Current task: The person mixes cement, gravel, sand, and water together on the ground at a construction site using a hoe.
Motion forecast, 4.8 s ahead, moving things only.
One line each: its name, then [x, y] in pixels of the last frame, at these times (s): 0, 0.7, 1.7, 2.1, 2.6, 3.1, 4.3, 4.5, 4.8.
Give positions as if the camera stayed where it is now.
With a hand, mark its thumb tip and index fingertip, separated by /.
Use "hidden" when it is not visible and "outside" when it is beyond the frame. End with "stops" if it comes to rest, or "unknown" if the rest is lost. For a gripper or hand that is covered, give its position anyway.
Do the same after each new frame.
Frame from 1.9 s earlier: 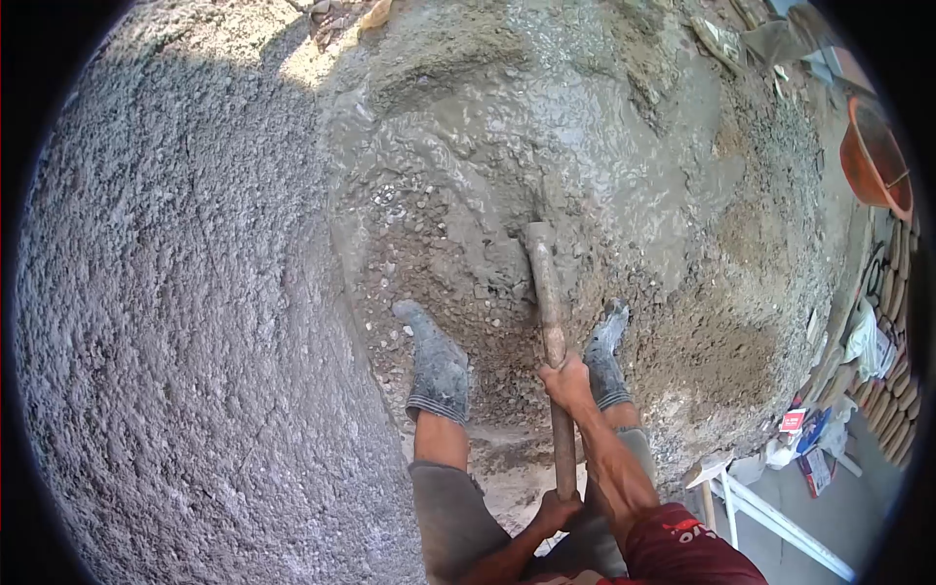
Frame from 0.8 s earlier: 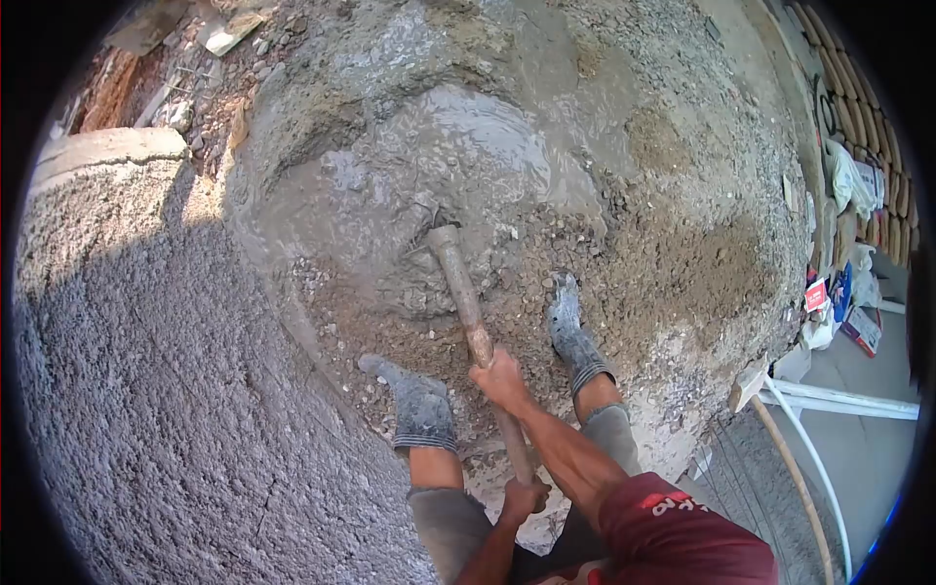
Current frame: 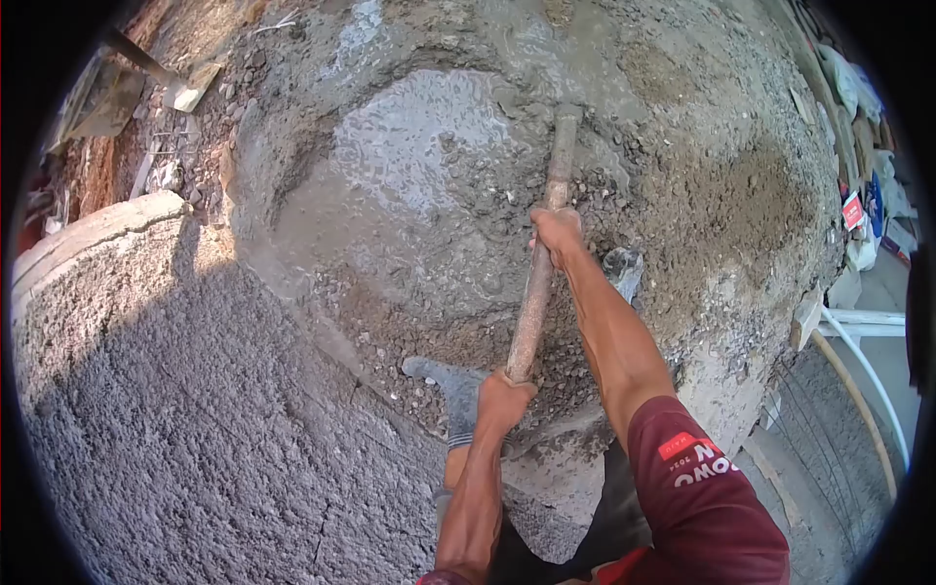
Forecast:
long-handled hoe: [550, 234] [568, 268] [543, 358] [326, 206] [434, 340] [449, 342] [316, 307] [343, 347] [432, 380]
left hand: [531, 388]/[519, 379] [582, 454]/[567, 449] [595, 518]/[582, 513] [415, 373]/[408, 368] [556, 460]/[555, 462] [618, 454]/[606, 449] [433, 402]/[431, 395] [446, 427]/[446, 430] [572, 461]/[572, 465]
right hand: [532, 213]/[535, 220] [535, 307]/[551, 289] [527, 391]/[541, 376] [302, 221]/[320, 225] [426, 354]/[444, 337] [424, 409]/[438, 380] [289, 301]/[307, 294] [330, 338]/[345, 318] [434, 386]/[446, 365]

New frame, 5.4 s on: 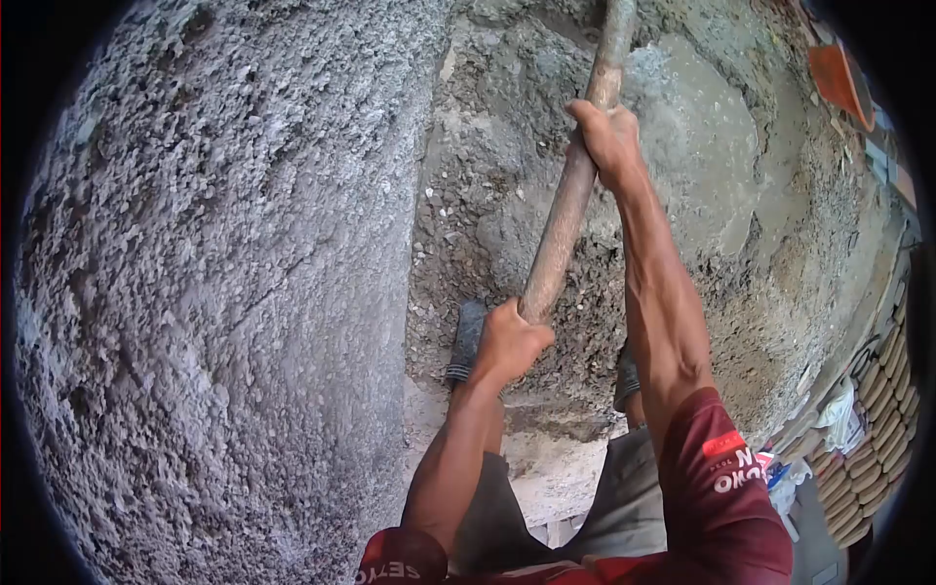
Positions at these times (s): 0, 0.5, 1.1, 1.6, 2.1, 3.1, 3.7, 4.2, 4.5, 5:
long-handled hoe: [597, 117] [515, 232] [649, 236] [518, 274] [658, 300] [675, 321] [592, 182] [619, 334] [756, 227] [621, 246]
left hand: [543, 327]/[535, 315] [567, 430]/[553, 420] [590, 456]/[576, 443] [585, 455]/[578, 453] [613, 509]/[600, 503] [628, 498]/[613, 489] [552, 373]/[542, 360] [586, 516]/[570, 507] [658, 341]/[646, 326] [532, 417]/[514, 390]
right hand: [571, 105]/[578, 124] [498, 234]/[511, 232] [631, 257]/[632, 262] [502, 279]/[520, 273] [646, 335]/[647, 324] [687, 351]/[688, 344] [574, 171]/[580, 182] [618, 362]/[623, 352] [747, 209]/[738, 220] [604, 235]/[596, 249]

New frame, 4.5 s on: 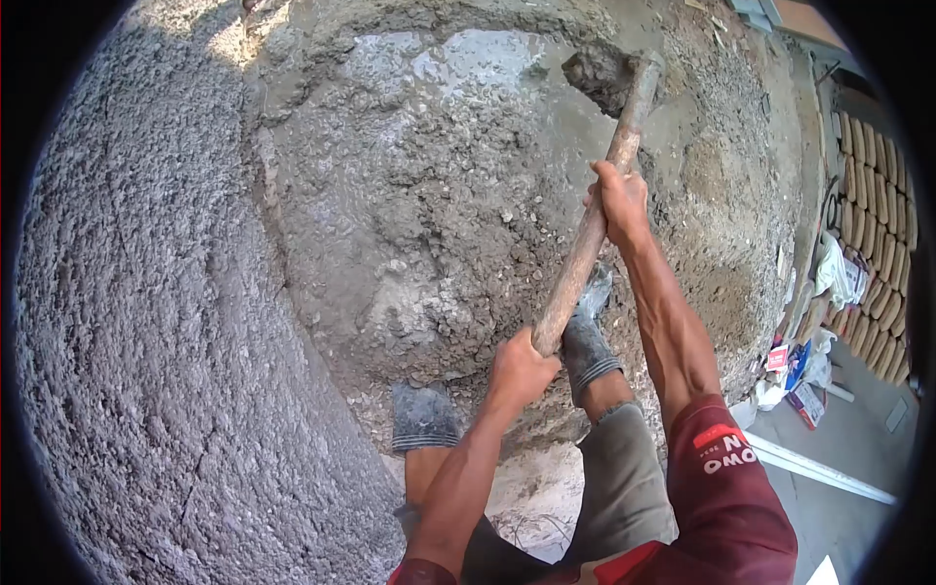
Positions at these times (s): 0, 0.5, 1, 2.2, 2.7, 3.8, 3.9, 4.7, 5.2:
long-handled hoe: [613, 178] [470, 284] [431, 351] [528, 296] [366, 182] [371, 153] [375, 177] [578, 376] [536, 390]
left hand: [550, 357]/[538, 344] [455, 476]/[434, 457] [506, 537]/[483, 539] [562, 496]/[542, 489] [440, 344]/[431, 344] [424, 320]/[416, 316] [449, 348]/[443, 343] [600, 558]/[580, 550] [519, 572]/[500, 556]
right hand: [595, 164]/[595, 180] [450, 282]/[454, 294] [427, 398]/[443, 372] [499, 340]/[514, 315] [349, 175]/[375, 168] [357, 137]/[374, 143] [359, 170]/[379, 170] [570, 419]/[574, 399] [513, 401]/[521, 399]

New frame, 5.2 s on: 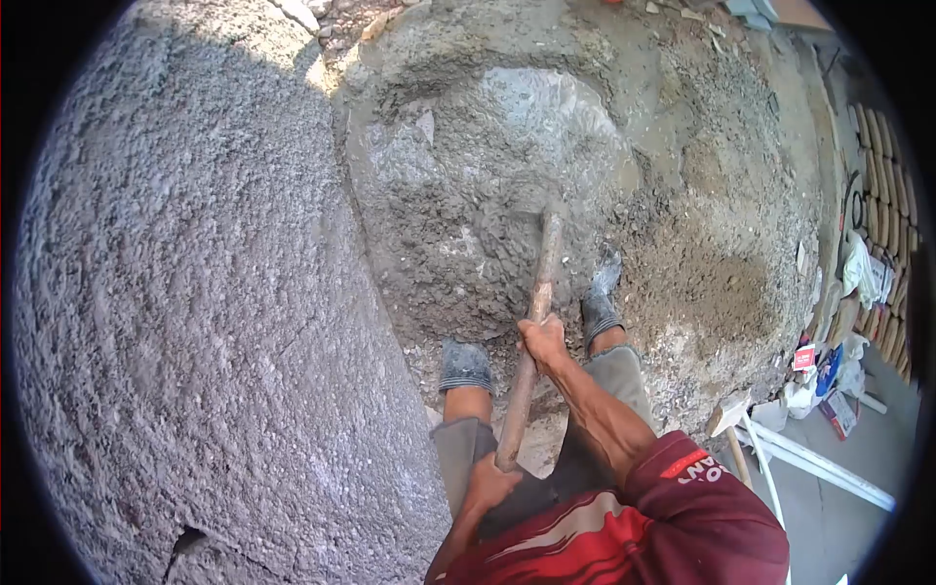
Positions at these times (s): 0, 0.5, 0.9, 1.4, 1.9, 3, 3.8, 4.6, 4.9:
long-handled hoe: [538, 313] [683, 385] [641, 460] [624, 466] [672, 381] [512, 428] [573, 388] [607, 306] [578, 238]
left hand: [520, 470]/[508, 461] [253, 565]/[239, 503] [227, 534]/[218, 484] unknown
right hand: [522, 321]/[529, 322] [722, 340]/[714, 342] [657, 439]/[649, 438] [634, 460]/[630, 456] [700, 368]/[688, 362] [551, 444]/[540, 432] [599, 382]/[586, 378] [619, 298]/[608, 295] [611, 237]/[597, 235]

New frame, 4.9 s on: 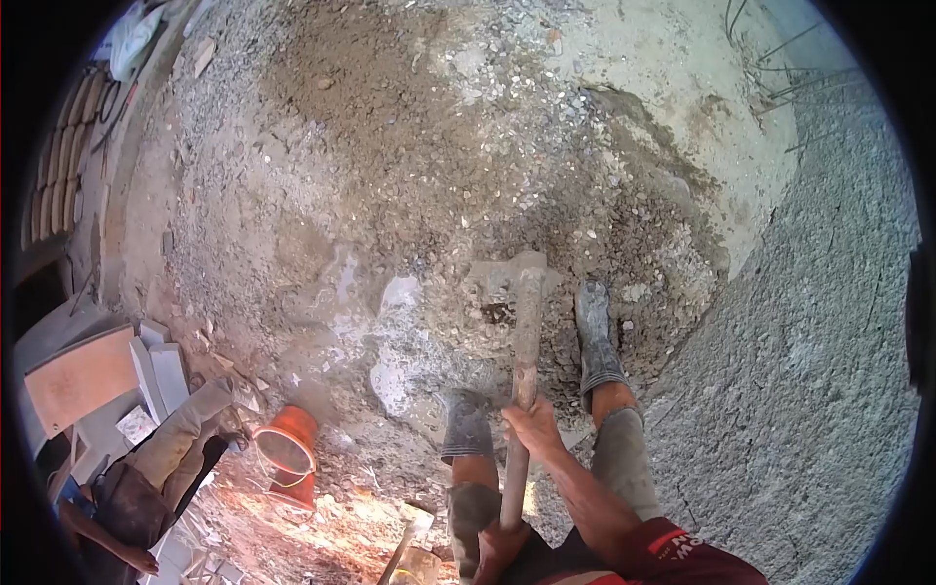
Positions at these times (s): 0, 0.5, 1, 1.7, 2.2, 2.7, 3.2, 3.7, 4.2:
long-handled hoe: [524, 386] [534, 120] [507, 363] [438, 261] [476, 437] [581, 120] [539, 283] [580, 359] [601, 282]
left hand: [531, 513]/[513, 511] [531, 270]/[513, 274] [535, 504]/[523, 509] [478, 396]/[468, 400] [502, 563]/[491, 569] [560, 275]/[545, 272] [527, 436]/[509, 431] [530, 500]/[511, 497] [543, 403]/[527, 390]
right hand: [506, 398]/[512, 394] [519, 101]/[525, 106] [490, 378]/[498, 383] [420, 248]/[431, 255] [463, 445]/[467, 453] [561, 109]/[571, 113] [522, 278]/[526, 290] [562, 375]/[564, 370] [591, 265]/[590, 270]

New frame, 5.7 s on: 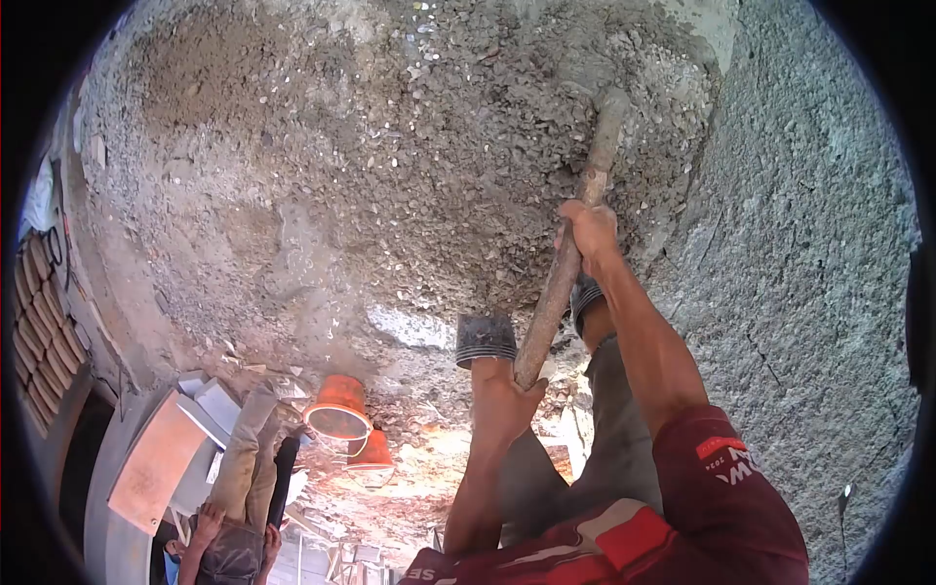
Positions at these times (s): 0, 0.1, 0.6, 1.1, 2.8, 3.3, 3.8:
long-handled hoe: [584, 215] [558, 264] [453, 138] [503, 361] [839, 193] hidden hidden
left hand: [540, 381]/[509, 373] [524, 426]/[498, 422] [519, 340]/[499, 334] [540, 512]/[525, 501] [375, 489]/[383, 481] [509, 454]/[522, 447] [503, 499]/[505, 496]
right hand: [560, 205]/[563, 214] [534, 258]/[540, 264] [417, 159]/[434, 152] [487, 369]/[498, 371] [839, 160]/[833, 169] [144, 243]/[158, 238] unknown

